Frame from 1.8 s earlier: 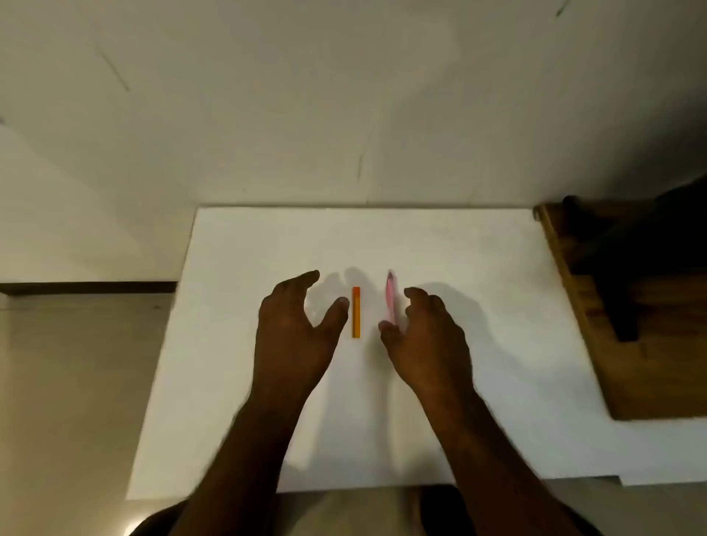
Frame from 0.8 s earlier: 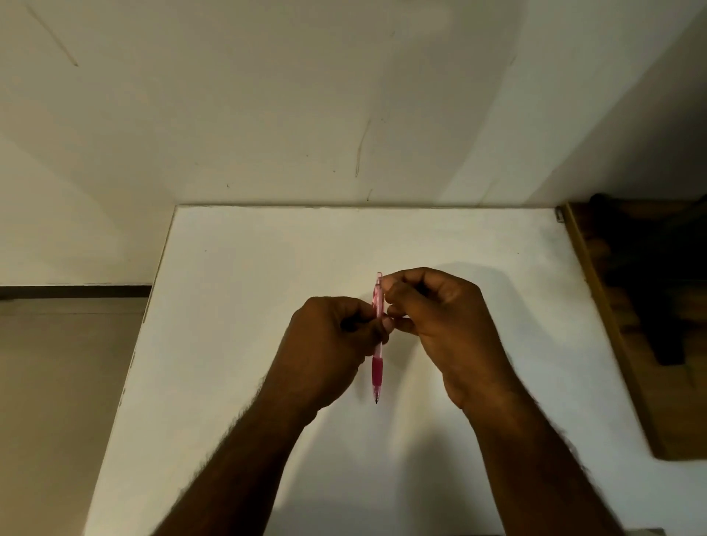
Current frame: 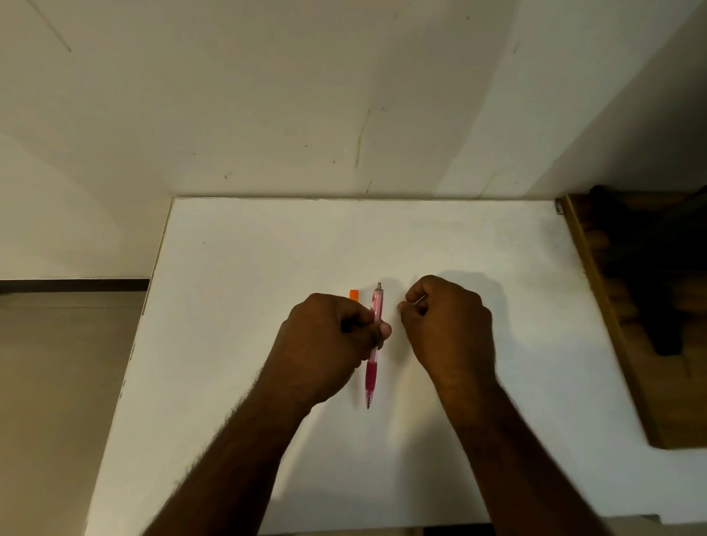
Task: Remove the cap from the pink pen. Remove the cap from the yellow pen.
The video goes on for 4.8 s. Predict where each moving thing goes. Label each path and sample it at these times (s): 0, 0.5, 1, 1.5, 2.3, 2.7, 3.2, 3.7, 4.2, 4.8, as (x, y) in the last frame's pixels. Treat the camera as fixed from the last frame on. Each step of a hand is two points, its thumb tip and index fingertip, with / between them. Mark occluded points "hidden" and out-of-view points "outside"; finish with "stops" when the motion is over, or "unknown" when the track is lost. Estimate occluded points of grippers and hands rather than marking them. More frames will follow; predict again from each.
pink mechanical pencil: (373, 347) (377, 356) (378, 363) (371, 364) (387, 349) (378, 354) stops
yellow lead tube: (350, 326) (350, 326) (350, 326) (350, 326) (350, 326) (367, 322) (335, 329) (303, 309) (319, 311) (325, 299)
orange tube cap: (353, 294) (353, 294) (353, 294) (353, 294) (353, 294) (380, 295) (386, 284) (362, 312) (339, 338) (339, 338)
translucent pink pencil cap: (419, 275) (413, 293) (408, 311) stops
small gray eraser plug: (379, 285) (389, 296) (405, 301) (420, 307) stops
left hand: (388, 320)/(384, 338) (390, 333)/(387, 349) (394, 340)/(386, 358) (390, 337)/(380, 356) (362, 316)/(334, 316) (371, 320)/(356, 329) (360, 321)/(353, 328) (338, 293)/(343, 303) (343, 288)/(345, 297) (335, 273)/(335, 282)
right hand: (405, 294)/(412, 297) (393, 281)/(392, 293) (422, 277)/(427, 295) (434, 278)/(440, 293) (371, 349)/(390, 331) (394, 286)/(399, 281) (392, 281)/(392, 274) (344, 322)/(340, 320) (370, 295)/(362, 286) (382, 278)/(366, 272)

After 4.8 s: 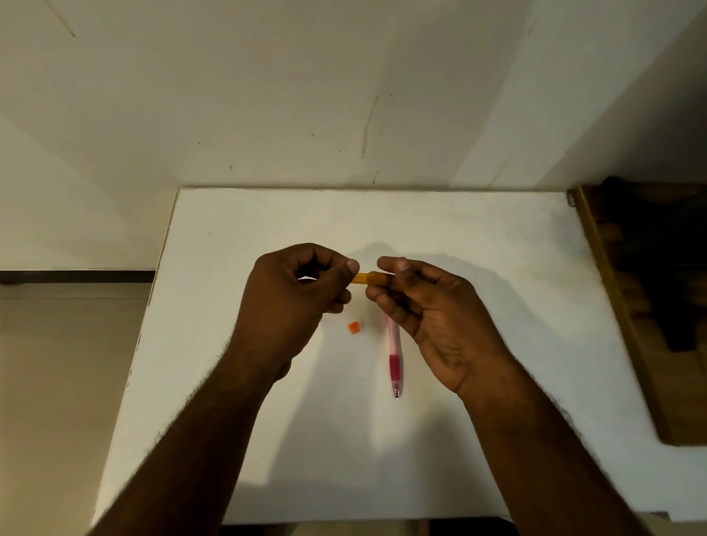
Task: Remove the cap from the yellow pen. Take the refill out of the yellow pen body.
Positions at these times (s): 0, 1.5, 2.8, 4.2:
yellow lead tube: (355, 279) (351, 268) (339, 298) (349, 295)
thin black pencil lead: hidden (409, 251) (428, 233) (458, 248)
left hand: (351, 261)/(350, 270) (336, 259)/(349, 261) (324, 288)/(330, 288) (409, 306)/(374, 328)
right hand: (399, 266)/(382, 261) (435, 241)/(453, 224) (462, 237)/(483, 223) (475, 241)/(471, 242)

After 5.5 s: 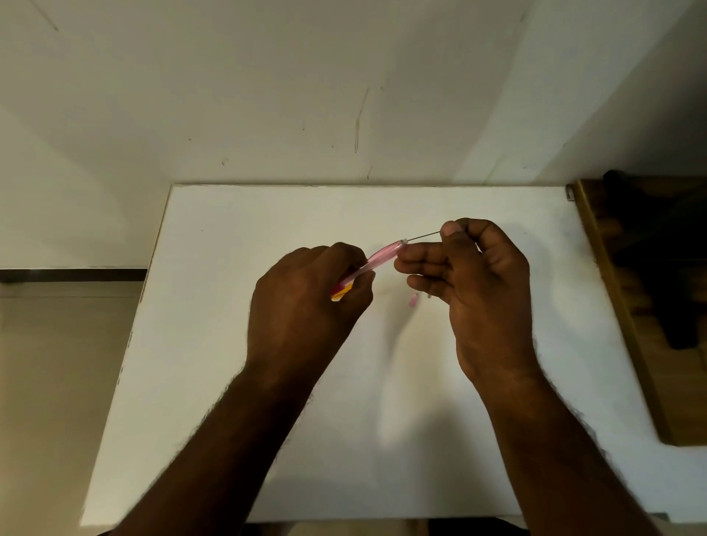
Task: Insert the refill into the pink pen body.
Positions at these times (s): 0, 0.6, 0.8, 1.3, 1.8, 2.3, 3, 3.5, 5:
translucent pink pencil cap: (413, 300) (413, 300) (413, 300) (413, 300) (413, 300) (413, 300) (413, 300) (413, 300) (418, 254)
small gray eraser plug: (429, 296) (429, 296) (429, 296) (429, 295) (429, 293) (416, 260) (409, 250) (409, 254) (405, 255)
thin black pencil lead: (428, 235) (427, 236) (424, 239) (412, 243) hidden hidden hidden hidden hidden
right hand: (452, 222)/(437, 232) (453, 223)/(441, 231) (446, 225)/(437, 236) (439, 227)/(417, 238) (437, 286)/(437, 280) (426, 260)/(424, 259) (420, 254)/(415, 249) (420, 256)/(414, 253) (428, 257)/(426, 245)

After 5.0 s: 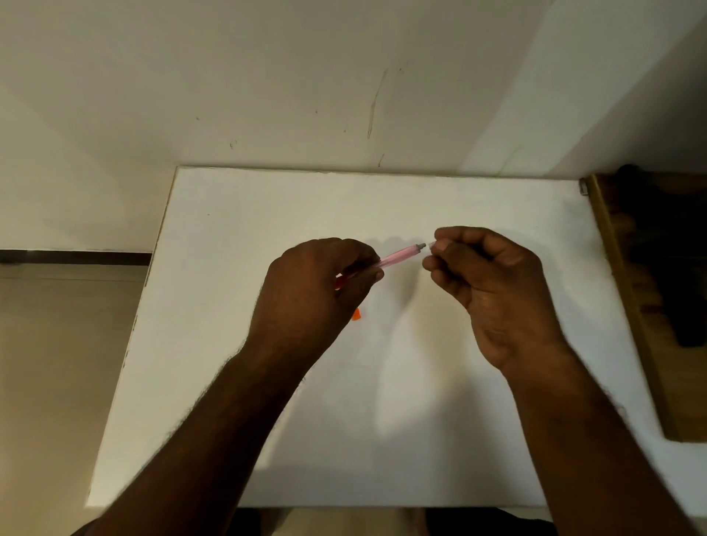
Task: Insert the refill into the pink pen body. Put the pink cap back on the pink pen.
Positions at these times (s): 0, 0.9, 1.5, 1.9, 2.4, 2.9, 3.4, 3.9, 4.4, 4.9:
pink mechanical pencil: (372, 266) (371, 271) (406, 294) (403, 310) (407, 310) (407, 310) (407, 310) (407, 310) (407, 310) (436, 259)
yellow lead tube: (341, 284) (341, 284) (341, 284) (341, 284) (340, 283) (352, 283) (376, 267) (371, 274) (350, 290) (359, 287)
orange tube cap: (357, 315) (357, 315) (357, 315) (357, 315) (352, 315) (400, 265) (411, 249) (402, 264) (371, 277) (370, 282)
translucent pink pencil cap: (433, 244) (421, 252) (412, 235) (395, 258) (399, 257) (399, 257) (399, 257) (399, 257) (399, 257) (460, 206)
left hand: (377, 267)/(375, 267) (377, 270)/(376, 273) (361, 260)/(365, 267) (327, 273)/(328, 260) (334, 275)/(329, 260) (360, 282)/(353, 279) (377, 272)/(371, 266) (373, 277)/(367, 272) (346, 290)/(341, 290) (359, 282)/(342, 275)
right hand: (442, 248)/(440, 236) (428, 254)/(423, 240) (407, 265)/(420, 255) (407, 279)/(407, 280) (353, 307)/(350, 304) (406, 265)/(409, 255) (419, 252)/(421, 241) (409, 263)/(409, 255) (391, 286)/(409, 264) (441, 247)/(422, 241)

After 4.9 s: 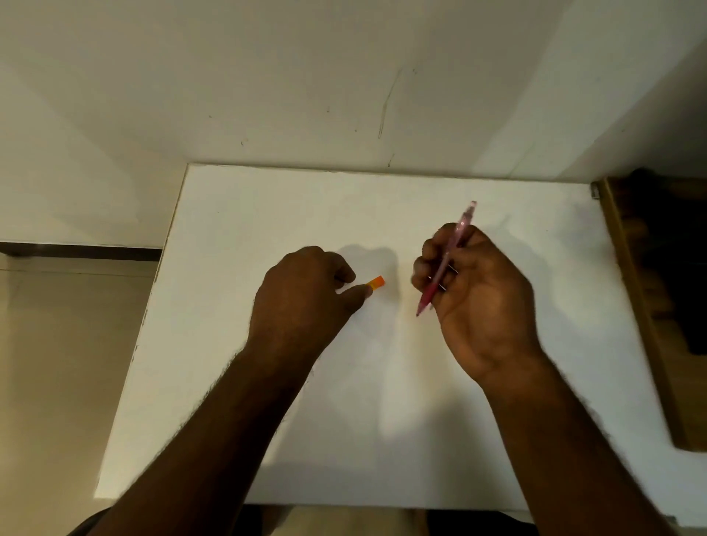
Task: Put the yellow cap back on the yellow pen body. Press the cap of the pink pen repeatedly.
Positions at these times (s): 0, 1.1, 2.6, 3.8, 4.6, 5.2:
pink mechanical pencil: (446, 260) (475, 256) (493, 263) (486, 252) stops
translucent pink pencil cap: (472, 207) (533, 216) (562, 221) (548, 218) (552, 212) (547, 212)
left hand: (367, 282)/(350, 274) (373, 268)/(364, 253) (377, 276)/(369, 254) (378, 266)/(367, 241) (378, 269)/(369, 243) (382, 270)/(371, 246)
right hand: (451, 248)/(432, 241) (526, 211)/(481, 253) (552, 210)/(514, 248) (545, 206)/(509, 242) (548, 200)/(504, 242) (544, 200)/(500, 243)

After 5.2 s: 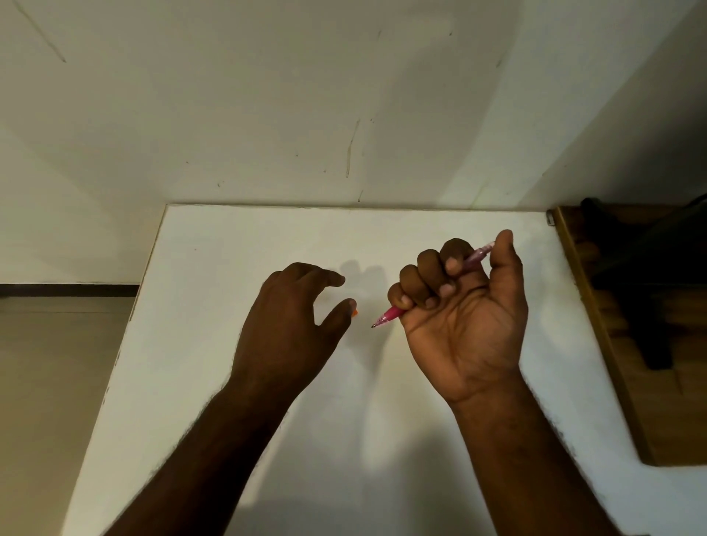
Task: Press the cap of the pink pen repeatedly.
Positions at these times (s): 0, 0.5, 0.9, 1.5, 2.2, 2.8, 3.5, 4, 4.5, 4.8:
pink mechanical pencil: (434, 285) (439, 286) (433, 288) (412, 294) (428, 288) (437, 291) (433, 292) (431, 293) stops
translucent pink pencil cap: (489, 246) (496, 252) (482, 252) (433, 265) (471, 252) (492, 261) (484, 261) (477, 260) (478, 250) (468, 255)
right hand: (489, 234)/(450, 276) (495, 237)/(458, 279) (480, 241)/(446, 280) (429, 254)/(394, 298) (465, 241)/(428, 285) (492, 247)/(466, 279) (382, 277)/(373, 318) (478, 248)/(449, 286) (474, 245)/(437, 285) (469, 248)/(438, 287)

